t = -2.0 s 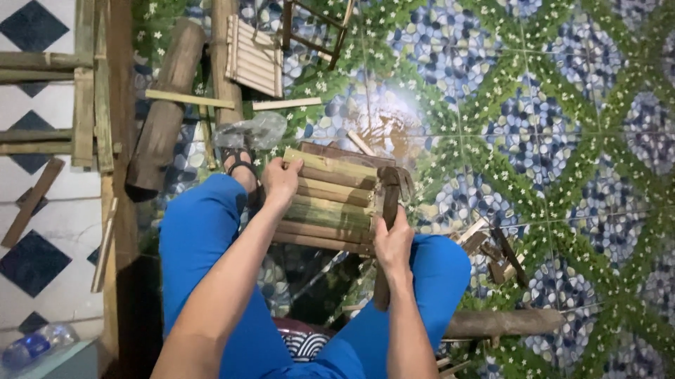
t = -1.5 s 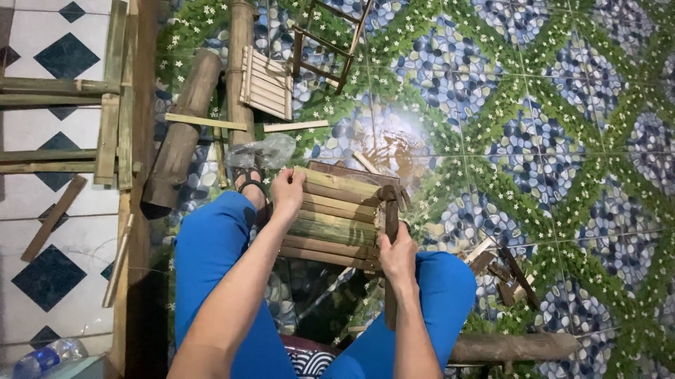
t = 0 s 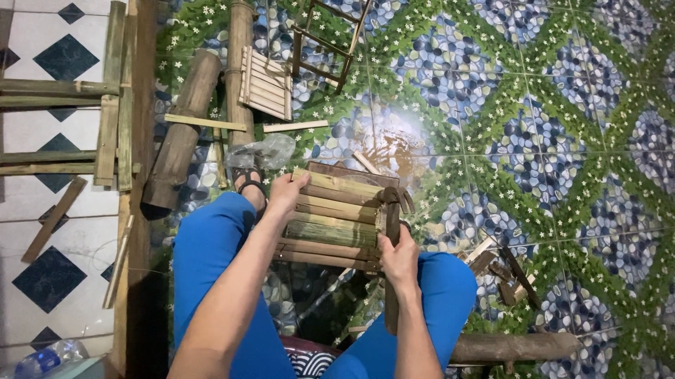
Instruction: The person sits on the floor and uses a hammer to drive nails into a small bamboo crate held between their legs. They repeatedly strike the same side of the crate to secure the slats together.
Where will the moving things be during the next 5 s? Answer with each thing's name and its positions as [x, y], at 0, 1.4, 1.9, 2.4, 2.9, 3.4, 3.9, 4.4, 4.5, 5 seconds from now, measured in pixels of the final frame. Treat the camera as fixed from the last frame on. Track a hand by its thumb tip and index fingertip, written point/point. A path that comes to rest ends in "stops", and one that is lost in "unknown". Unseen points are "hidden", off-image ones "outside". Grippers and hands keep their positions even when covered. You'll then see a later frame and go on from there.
small slatted bamboo crate: [333, 220] [339, 217] [336, 216] [336, 216] [344, 216] [333, 208] stops
left hand: [303, 175]/[299, 179] [323, 180]/[317, 175] [309, 176]/[303, 176] [314, 187]/[300, 178] [329, 183]/[319, 173] [306, 174]/[296, 172] [313, 181]/[298, 174] [317, 199]/[283, 163] [316, 199]/[284, 163] [319, 193]/[285, 161]

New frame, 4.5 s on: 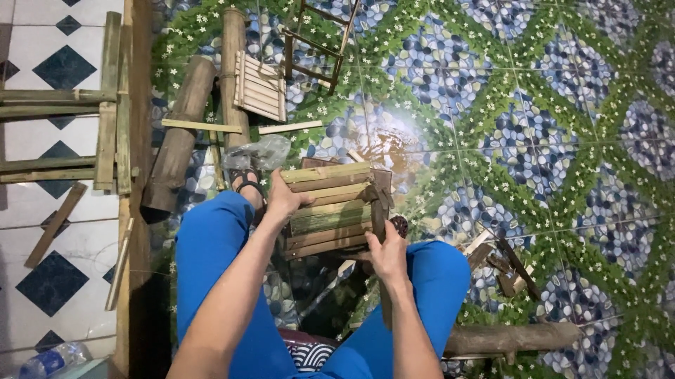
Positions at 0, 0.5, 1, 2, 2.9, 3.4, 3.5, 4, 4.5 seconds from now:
claw hammer with wooden handle: [382, 248] [385, 244] [375, 251] [337, 242] [381, 237] [381, 237] [377, 235] [373, 239] [391, 244]
left hand: [313, 201]/[280, 168] [315, 196]/[281, 165] [292, 197]/[290, 194] [296, 191]/[293, 189] [316, 195]/[300, 190] stops
right hand: [370, 231]/[379, 222] [376, 231]/[380, 223] [361, 233]/[366, 228] [317, 233]/[329, 216] [371, 222]/[376, 220] [373, 220]/[377, 216] [366, 221]/[372, 215] [359, 223]/[364, 219] [383, 228]/[386, 225]

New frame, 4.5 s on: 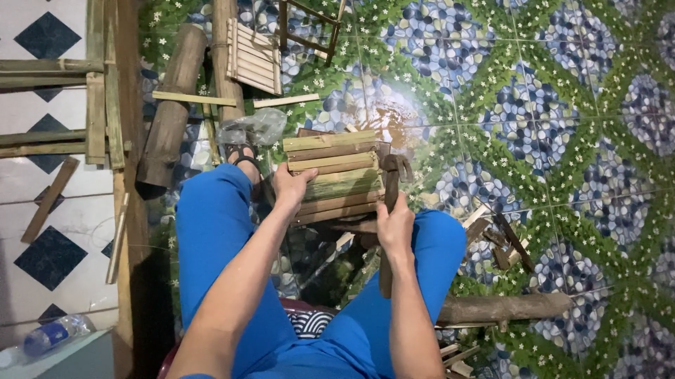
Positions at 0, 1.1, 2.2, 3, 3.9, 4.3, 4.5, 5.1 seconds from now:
claw hammer with wooden handle: [389, 220] [386, 221] [395, 236] [382, 232] [341, 235] [338, 234] [350, 237] [399, 241]
left hand: [318, 171]/[301, 167] [306, 169]/[296, 168] [322, 191]/[305, 186] [322, 195]/[310, 189] [317, 201]/[308, 190] [312, 204]/[312, 194] [321, 196]/[314, 193] [321, 199]/[311, 195]
right hand: [381, 205]/[384, 201] [376, 202]/[382, 199] [391, 221]/[390, 225] [376, 219]/[377, 218] [325, 222]/[335, 205] [322, 223]/[331, 207] [338, 225]/[344, 210] [395, 223]/[395, 226]

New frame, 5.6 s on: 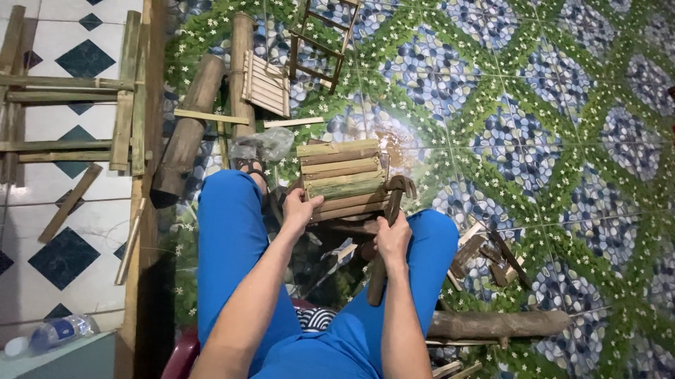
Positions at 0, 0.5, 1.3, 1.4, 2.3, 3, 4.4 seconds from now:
right hand: [381, 217]/[382, 220] [380, 214]/[382, 217] [370, 219]/[371, 221] stops

